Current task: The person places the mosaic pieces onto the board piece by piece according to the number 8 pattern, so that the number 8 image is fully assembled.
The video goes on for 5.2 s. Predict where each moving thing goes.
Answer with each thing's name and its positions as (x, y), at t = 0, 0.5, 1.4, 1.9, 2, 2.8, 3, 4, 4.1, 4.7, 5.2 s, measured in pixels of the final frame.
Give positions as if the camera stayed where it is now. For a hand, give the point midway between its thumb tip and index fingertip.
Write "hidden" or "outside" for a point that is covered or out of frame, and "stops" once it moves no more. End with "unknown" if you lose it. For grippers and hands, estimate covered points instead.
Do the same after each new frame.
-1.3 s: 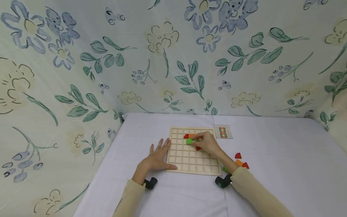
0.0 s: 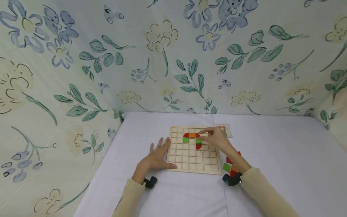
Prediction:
orange square tile: (238, 162) (238, 162) (238, 161) (238, 159) (238, 159) (217, 152) (208, 151) (193, 146) stops
right hand: (202, 136) (238, 156) (240, 162) (242, 162) (242, 162) (222, 153) (213, 152) (197, 147) (196, 147) (212, 145) (241, 150)

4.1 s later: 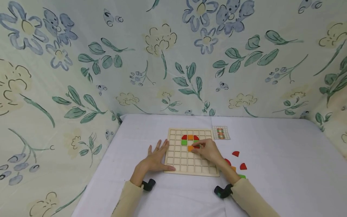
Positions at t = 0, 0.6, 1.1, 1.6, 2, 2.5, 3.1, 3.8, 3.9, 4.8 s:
red quarter-circle tile: (236, 154) (236, 154) (236, 154) (235, 153) (233, 152) (232, 151) (227, 148) (184, 148) stops
right hand: (194, 149) (210, 147) (238, 152) (240, 154) (237, 154) (238, 153) (232, 151) (188, 150) (187, 150) (193, 149)

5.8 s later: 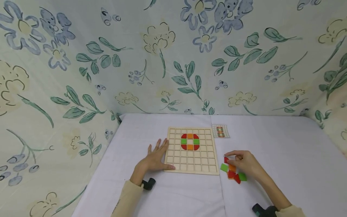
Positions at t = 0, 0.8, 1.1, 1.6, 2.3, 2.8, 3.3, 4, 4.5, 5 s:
red quarter-circle tile: (226, 160) (227, 157) (225, 156) (226, 155) (218, 153) (199, 154) stops
right hand: (230, 160) (231, 159) (228, 157) (229, 157) (221, 155) (202, 155) (201, 155) (212, 155) (243, 170) (246, 178)

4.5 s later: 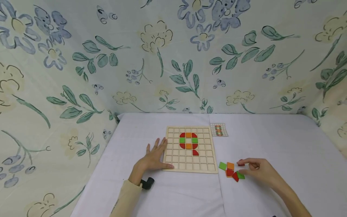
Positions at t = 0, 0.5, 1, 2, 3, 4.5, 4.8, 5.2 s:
green square tile: (241, 175) (240, 174) (239, 170) (200, 159) (196, 159) stops
right hand: (241, 168) (244, 176) (244, 172) (204, 162) (200, 161) (239, 177) (241, 175) (241, 176)

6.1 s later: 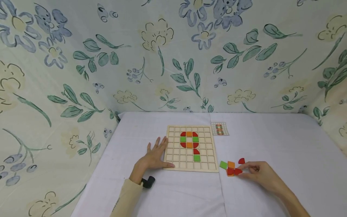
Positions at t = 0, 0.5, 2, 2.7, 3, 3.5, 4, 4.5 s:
red quarter-circle tile: (238, 171) (210, 165) (197, 165) stops
right hand: (241, 173) (214, 167) (199, 166) (236, 163) (234, 167) (235, 166) (236, 164) (238, 162)

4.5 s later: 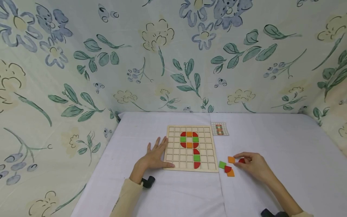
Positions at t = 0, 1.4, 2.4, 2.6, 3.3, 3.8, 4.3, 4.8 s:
orange square tile: (232, 160) (190, 151) stops
red quarter-circle tile: (242, 161) (242, 161) hidden hidden (238, 160) (232, 157) (209, 154) (184, 151)
right hand: (238, 162) (195, 153) (214, 153) (235, 156) (243, 161) (236, 158) (213, 155) (188, 153)

